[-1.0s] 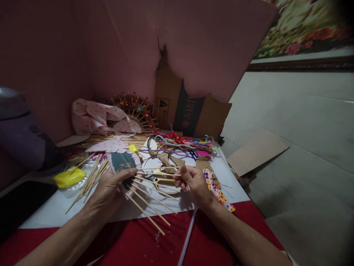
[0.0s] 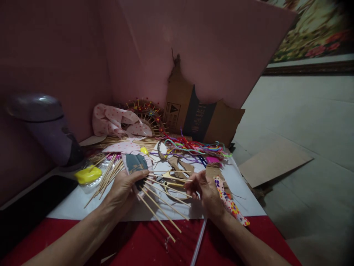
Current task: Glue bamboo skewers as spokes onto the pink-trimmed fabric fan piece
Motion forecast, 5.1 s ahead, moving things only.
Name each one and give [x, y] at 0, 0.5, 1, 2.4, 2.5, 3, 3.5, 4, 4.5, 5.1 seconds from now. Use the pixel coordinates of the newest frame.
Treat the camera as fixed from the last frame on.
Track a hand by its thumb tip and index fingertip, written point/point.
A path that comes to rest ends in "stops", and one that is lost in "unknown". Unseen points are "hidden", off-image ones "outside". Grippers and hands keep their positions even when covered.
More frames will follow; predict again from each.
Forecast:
pink-trimmed fabric fan piece with spokes: [137, 167] [137, 168] [137, 168] [139, 168] [139, 168] [139, 169] [139, 169] [141, 165] [149, 170] [157, 182]
bamboo skewer: [169, 172] [170, 172] [170, 173] [171, 174] [171, 174] [171, 175] [171, 175] [172, 177] [176, 192] [177, 224]
left hand: [151, 171]/[147, 166] [150, 172]/[147, 167] [150, 171]/[148, 168] [152, 173]/[148, 170] [152, 173]/[149, 170] [152, 173]/[149, 169] [152, 173]/[149, 170] [151, 171]/[150, 169] [149, 167]/[154, 171] [158, 178]/[160, 182]
right hand: [201, 171]/[186, 188] [186, 177]/[185, 194] [185, 178]/[185, 195] [189, 175]/[186, 181] [190, 175]/[187, 179] [190, 177]/[188, 176] [191, 176]/[189, 174] [193, 175]/[188, 174] [196, 178]/[184, 178] [180, 236]/[162, 202]

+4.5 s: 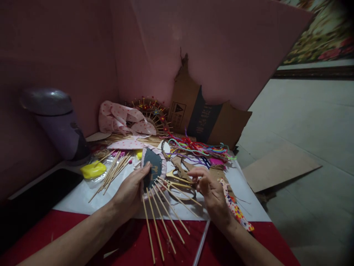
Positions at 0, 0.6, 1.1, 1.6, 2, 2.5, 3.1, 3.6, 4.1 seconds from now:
pink-trimmed fabric fan piece with spokes: [153, 168] [161, 180] [160, 181] [150, 175] [151, 174] [153, 174] [171, 183] [169, 186] [168, 186]
bamboo skewer: [180, 191] [180, 224] [183, 225] [179, 197] [179, 200] [182, 199] [195, 233] [194, 238] [193, 231]
left hand: [154, 165]/[158, 169] [162, 176]/[164, 181] [162, 177]/[164, 181] [151, 171]/[154, 173] [150, 171]/[154, 173] [153, 171]/[158, 174] [172, 181]/[180, 189] [177, 195]/[182, 201] [173, 181]/[178, 193]
right hand: [202, 179]/[188, 178] [185, 236]/[166, 201] [185, 230]/[166, 200] [222, 237]/[182, 209] [217, 218]/[183, 201] [221, 198]/[188, 193] [182, 185]/[183, 193] [181, 186]/[185, 195] [187, 178]/[185, 190]

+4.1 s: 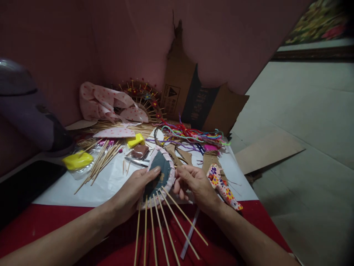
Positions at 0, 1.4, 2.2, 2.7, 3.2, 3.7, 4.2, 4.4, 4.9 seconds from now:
pink-trimmed fabric fan piece with spokes: [159, 174] [132, 174] [132, 173] [134, 162] [141, 159] [144, 160] [144, 160] stops
bamboo skewer: [185, 216] [134, 232] [135, 228] [155, 223] [172, 197] [174, 196] [173, 197] [173, 198] [171, 199]
left hand: [164, 169]/[170, 180] [132, 162]/[138, 177] [129, 164]/[138, 178] [135, 156]/[144, 169] [146, 156]/[151, 166] [147, 157]/[154, 167] [148, 156]/[152, 169] [147, 156]/[153, 168] [149, 160]/[154, 170]

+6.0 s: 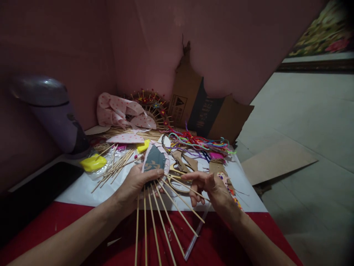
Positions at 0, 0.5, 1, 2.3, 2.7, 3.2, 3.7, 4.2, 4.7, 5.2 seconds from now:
bamboo skewer: [183, 201] [182, 200] [182, 197] [176, 185] [181, 194] [183, 195] [182, 196] stops
bamboo skewer: [188, 188] [184, 185] [187, 186] [179, 175] [183, 183] stops
left hand: [165, 171]/[161, 172] [165, 171]/[160, 173] [164, 170]/[159, 171] [160, 166]/[154, 168] [163, 166]/[160, 171] [162, 167]/[162, 175] [162, 166]/[161, 173] stops
right hand: [208, 173]/[182, 180] [184, 188]/[179, 187] [209, 163]/[186, 177] [211, 167]/[186, 175] [209, 167]/[184, 175] [210, 167]/[184, 178] [211, 168]/[184, 179] [188, 187]/[181, 186] [184, 184]/[182, 190] [184, 184]/[182, 193]

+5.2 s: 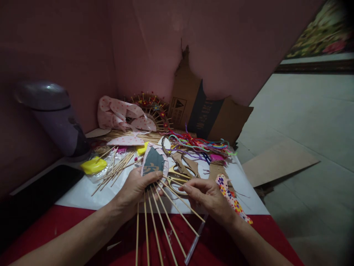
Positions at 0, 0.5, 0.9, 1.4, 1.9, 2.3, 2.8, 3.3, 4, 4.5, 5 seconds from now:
pink-trimmed fabric fan piece with spokes: [154, 166] [154, 166] [155, 166] [154, 168] [153, 169] [161, 171] [164, 176] [164, 176] [160, 172] stops
bamboo skewer: [183, 201] [182, 199] [183, 196] [185, 191] [185, 187] [185, 205] [187, 215] [190, 216] [188, 208] stops
bamboo skewer: [184, 186] [185, 185] [184, 184] [185, 181] [185, 179] [192, 178] [190, 180] [190, 180] [187, 182] stops
left hand: [165, 172]/[160, 174] [165, 172]/[161, 175] [159, 163]/[163, 174] [157, 166]/[162, 172] [155, 166]/[159, 171] [162, 168]/[169, 178] [166, 173]/[170, 185] [167, 173]/[171, 182] [166, 172]/[168, 183] [170, 176]/[169, 182] [171, 176]/[168, 182]
right hand: [184, 186]/[182, 195] [190, 181]/[181, 187] [208, 171]/[183, 180] [216, 168]/[190, 174] [220, 168]/[193, 173] [213, 208]/[178, 186] [199, 221]/[172, 190] [198, 219]/[171, 190] [210, 243]/[177, 199] [217, 210]/[181, 192] [229, 189]/[188, 188]

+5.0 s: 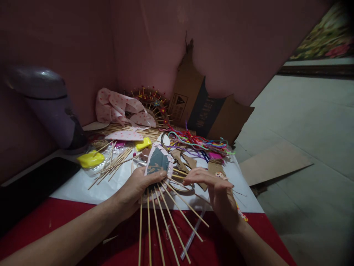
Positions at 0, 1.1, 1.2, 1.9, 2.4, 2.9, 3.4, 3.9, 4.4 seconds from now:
bamboo skewer: [187, 204] [187, 202] [187, 202] [187, 204] [185, 200] [181, 191] stops
bamboo skewer: [186, 180] [185, 185] [185, 185] [186, 186] [187, 170] [190, 171] [190, 169] [199, 175] [199, 175]
floral-patterned hot glue gun: [233, 201] [233, 201] [233, 201] [233, 201] [233, 201] [233, 201] [233, 201] [230, 198] [228, 196]
left hand: [170, 172]/[167, 178] [165, 171]/[165, 178] [165, 171]/[165, 178] [164, 167]/[166, 179] [163, 165]/[166, 178] [159, 162]/[161, 171] [159, 164]/[161, 173] [161, 166]/[162, 174] [162, 167]/[163, 171]
right hand: [229, 187]/[187, 185] [221, 178]/[186, 181] [221, 177]/[186, 183] [182, 185]/[178, 193] [190, 176]/[185, 181] [190, 174]/[188, 176] [193, 175]/[190, 176] [207, 161]/[205, 164] [223, 202]/[225, 189]

